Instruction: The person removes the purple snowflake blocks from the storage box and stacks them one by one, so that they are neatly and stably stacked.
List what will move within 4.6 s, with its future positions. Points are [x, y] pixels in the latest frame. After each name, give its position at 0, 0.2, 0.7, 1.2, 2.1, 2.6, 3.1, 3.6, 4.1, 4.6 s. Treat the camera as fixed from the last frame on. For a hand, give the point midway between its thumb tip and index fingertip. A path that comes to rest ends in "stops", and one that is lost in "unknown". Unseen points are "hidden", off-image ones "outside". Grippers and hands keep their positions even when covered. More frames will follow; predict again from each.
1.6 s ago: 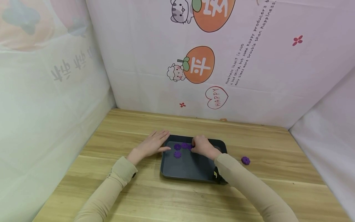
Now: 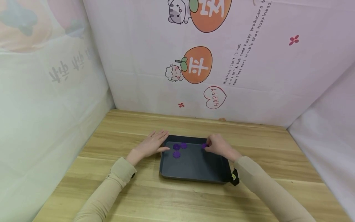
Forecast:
purple snowflake block: [204, 146] [208, 146] [219, 144] [231, 145] [242, 153] [243, 156] [244, 158] stops
right hand: [210, 147] [214, 147] [224, 146] [236, 148] [248, 156] [249, 158] [250, 159] [250, 159] [245, 154] [236, 149]

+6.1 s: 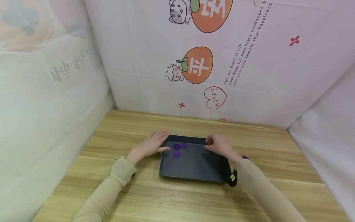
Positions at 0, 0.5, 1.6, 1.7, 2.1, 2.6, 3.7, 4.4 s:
right hand: [209, 145] [201, 147] [190, 148] [190, 148] [190, 150] [189, 148] [191, 150] [191, 150]

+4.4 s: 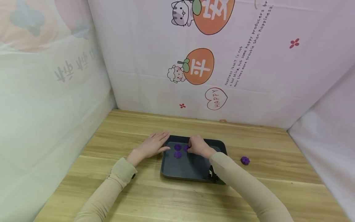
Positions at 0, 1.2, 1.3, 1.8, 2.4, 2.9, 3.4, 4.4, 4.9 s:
purple snowflake block: [187, 148] [187, 149] [188, 149] [197, 150] [210, 150] [219, 149] [231, 150] [245, 156] [245, 158]
right hand: [192, 151] [194, 152] [195, 152] [202, 150] [215, 150] [226, 150] [237, 152] [252, 159] [252, 161]

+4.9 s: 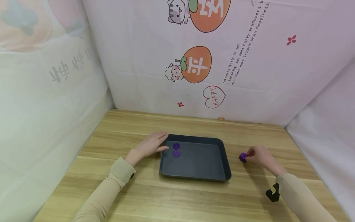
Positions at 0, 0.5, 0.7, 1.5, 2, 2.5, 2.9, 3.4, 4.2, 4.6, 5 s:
right hand: [251, 158] [251, 159] [251, 158] [251, 158] [245, 153] [230, 148] [219, 147] [208, 147] [192, 149] [187, 151] [183, 152]

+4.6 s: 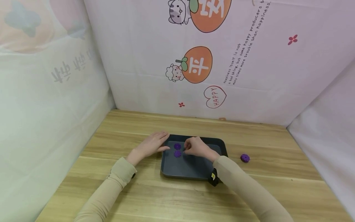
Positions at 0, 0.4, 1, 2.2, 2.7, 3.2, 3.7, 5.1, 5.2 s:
purple snowflake block: [177, 154] [177, 154] [177, 153] [178, 153] [184, 153] [193, 152] [203, 149] [226, 147] [228, 147]
right hand: [188, 151] [184, 153] [181, 153] [183, 154] [188, 153] [198, 152] [208, 149] [232, 149] [233, 150]

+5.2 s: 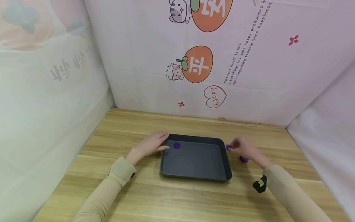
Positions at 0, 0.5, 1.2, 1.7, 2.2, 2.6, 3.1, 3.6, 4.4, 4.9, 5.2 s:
purple snowflake block: [228, 147] [237, 150] [243, 154] [244, 156] stops
right hand: [233, 150] [242, 153] [249, 156] [250, 158] [250, 157] [245, 153] [237, 149] [225, 146] [205, 145] [198, 145] [193, 145]

